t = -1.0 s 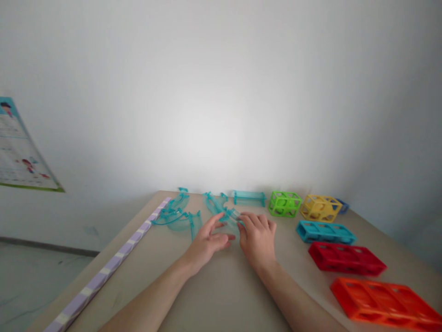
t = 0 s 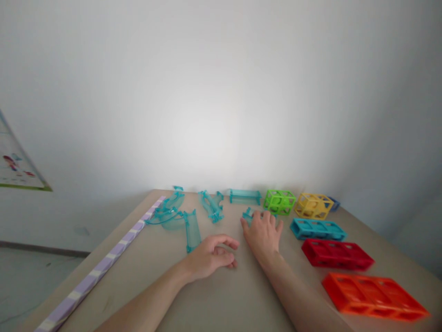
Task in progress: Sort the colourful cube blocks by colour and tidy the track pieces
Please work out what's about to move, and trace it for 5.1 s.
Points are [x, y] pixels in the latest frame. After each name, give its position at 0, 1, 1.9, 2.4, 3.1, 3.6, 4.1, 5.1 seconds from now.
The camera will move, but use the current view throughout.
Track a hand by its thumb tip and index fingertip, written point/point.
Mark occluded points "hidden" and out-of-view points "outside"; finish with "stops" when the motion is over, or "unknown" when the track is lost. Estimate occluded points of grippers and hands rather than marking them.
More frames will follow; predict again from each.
curved teal tube: [250, 216] [259, 218] stops
curved teal half-pipe: [160, 217] [160, 217] [160, 217] [160, 217] [160, 217] [160, 217] [160, 217] [163, 208]
left hand: [236, 259]/[239, 249] [190, 221]/[195, 213] [195, 224]/[199, 210] [200, 223]/[204, 215] [201, 224]/[205, 215] [200, 225]/[205, 216] [200, 224]/[204, 216] [175, 220]/[176, 202]
right hand: [245, 218]/[254, 216] [220, 236]/[215, 222] [220, 216]/[215, 211] [228, 213]/[218, 203] [228, 206]/[227, 193] [242, 194]/[243, 184] [263, 198]/[270, 191] [226, 191]/[224, 187]

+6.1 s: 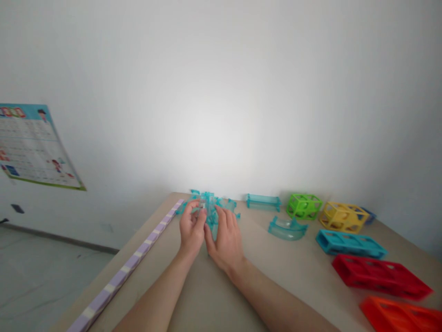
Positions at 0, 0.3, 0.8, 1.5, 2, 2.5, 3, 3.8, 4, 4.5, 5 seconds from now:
curved teal half-pipe: [197, 207] [215, 220] [219, 229] [225, 246] [225, 229] [226, 228] [227, 234] [226, 240] [227, 242] [220, 226] [220, 224]
curved teal half-pipe: [211, 210] [230, 213] [244, 216] [239, 236] [243, 222] [234, 229] [233, 233] [230, 239] [231, 241] [225, 224] [223, 220]
left hand: [204, 209]/[202, 205] [210, 209]/[209, 210] [218, 209]/[219, 215] [232, 228]/[235, 224] [221, 213]/[221, 217] [228, 216]/[227, 208] [227, 214]/[229, 214] [224, 212]/[222, 217] [225, 213]/[226, 217] [204, 207]/[212, 209] [207, 203]/[222, 210]
right hand: [209, 223]/[214, 207] [230, 227]/[226, 222] [243, 230]/[240, 219] [247, 236]/[239, 216] [241, 229]/[241, 213] [238, 235]/[227, 233] [236, 237]/[227, 241] [236, 242]/[224, 228] [237, 241]/[224, 230] [240, 237]/[241, 216] [229, 245]/[234, 222]

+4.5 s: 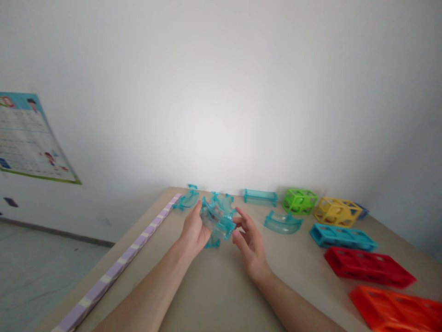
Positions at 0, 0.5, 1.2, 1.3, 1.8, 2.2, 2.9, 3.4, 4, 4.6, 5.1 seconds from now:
curved teal half-pipe: [218, 219] [217, 217] [227, 219] [231, 219] [259, 232] [273, 246] [284, 239] [287, 235] [290, 238] [293, 242] [293, 242]
curved teal half-pipe: [222, 218] [220, 213] [231, 216] [235, 216] [262, 229] [275, 242] [286, 235] [290, 232] [292, 235] stops
straight teal half-pipe: [213, 241] [213, 241] [213, 241] [213, 241] [213, 241] [213, 241] [213, 241] [213, 241] [213, 241] [213, 241] [209, 226]
left hand: [202, 201]/[209, 203] [204, 197]/[219, 203] [222, 205]/[229, 206] [225, 208]/[234, 214] [236, 221]/[237, 226] [237, 224]/[238, 228] [238, 227]/[238, 230] [238, 226]/[239, 230] [237, 227]/[238, 231] [201, 207]/[199, 208] [202, 219]/[203, 211]
right hand: [237, 230]/[238, 209] [226, 237]/[231, 215] [221, 241]/[226, 221] [219, 246]/[222, 224] [273, 247]/[259, 230] [298, 257]/[277, 240] [263, 244]/[274, 222] [265, 228]/[280, 216] [270, 226]/[287, 216] [242, 239]/[236, 223] [231, 239]/[226, 216]

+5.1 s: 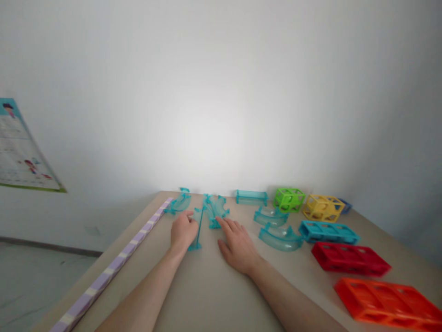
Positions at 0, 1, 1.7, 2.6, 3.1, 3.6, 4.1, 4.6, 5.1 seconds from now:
straight teal half-pipe: [198, 229] [201, 229] [197, 221] [214, 239] [208, 237] [213, 236] [210, 239] [216, 244] [221, 238]
straight teal half-pipe: [211, 211] [212, 218] [235, 217] [227, 231] [225, 221] [219, 233] [216, 236] [220, 241] [225, 235]
left hand: [194, 223]/[195, 214] [208, 213]/[209, 217] [200, 207]/[200, 209] [218, 223]/[217, 217] [210, 221]/[208, 214] [204, 207]/[213, 214] [205, 207]/[205, 210] [210, 211]/[208, 214] [216, 217]/[214, 218]
right hand: [222, 240]/[217, 218] [216, 235]/[213, 225] [237, 233]/[245, 238] [224, 241]/[218, 228] [225, 237]/[220, 224] [225, 238]/[219, 247] [221, 240]/[212, 235] [226, 239]/[222, 253] [233, 243]/[224, 226]

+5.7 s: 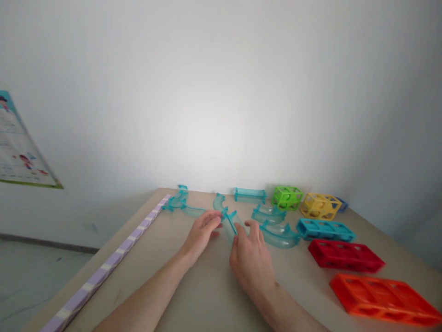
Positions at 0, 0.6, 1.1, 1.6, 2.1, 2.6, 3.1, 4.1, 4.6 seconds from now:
straight teal half-pipe: [232, 228] [249, 252] [283, 266] [291, 265] stops
straight teal half-pipe: [235, 225] [251, 247] [284, 260] [291, 256] [295, 257] [291, 258] stops
straight teal half-pipe: [195, 212] [195, 212] [195, 212] [195, 212] [195, 212] [205, 216] [203, 215] [203, 222] [206, 222]
left hand: [222, 217]/[222, 215] [231, 234]/[230, 242] [229, 232]/[228, 238] [228, 231]/[227, 237] [228, 230]/[227, 235] [202, 219]/[206, 211] [196, 220]/[199, 207] [206, 216]/[199, 211] [202, 214]/[199, 210]
right hand: [241, 239]/[234, 226] [248, 253]/[233, 226] [253, 252]/[244, 246] [259, 253]/[250, 243] [263, 258]/[252, 245] [242, 255]/[232, 246] [244, 266]/[235, 257] [217, 265]/[208, 245] [206, 249]/[202, 228]

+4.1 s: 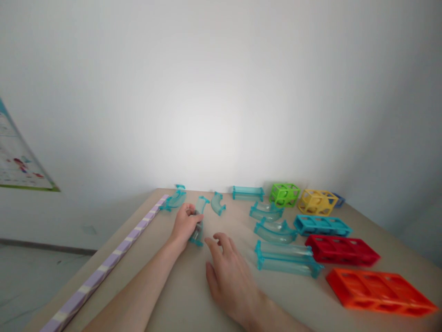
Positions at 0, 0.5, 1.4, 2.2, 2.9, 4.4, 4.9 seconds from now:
straight teal half-pipe: [199, 220] [202, 220] [198, 228] [190, 221] [185, 217] stops
curved teal half-pipe: [218, 204] [218, 204] [218, 204] [218, 204] [211, 209] [221, 241] [229, 230]
curved teal half-pipe: [173, 201] [173, 201] [178, 201] [178, 194] [179, 179] [210, 216] [217, 222]
left hand: [203, 215]/[196, 210] [199, 213]/[196, 208] [177, 211]/[180, 200] [172, 201]/[172, 202] [175, 190]/[178, 200] [204, 226]/[213, 217] [219, 245]/[227, 214]
right hand: [214, 263]/[205, 243] [203, 248]/[199, 226] [200, 255]/[196, 236] [190, 244]/[187, 227] [210, 217]/[214, 213] [228, 233]/[222, 236] [229, 229]/[236, 215]

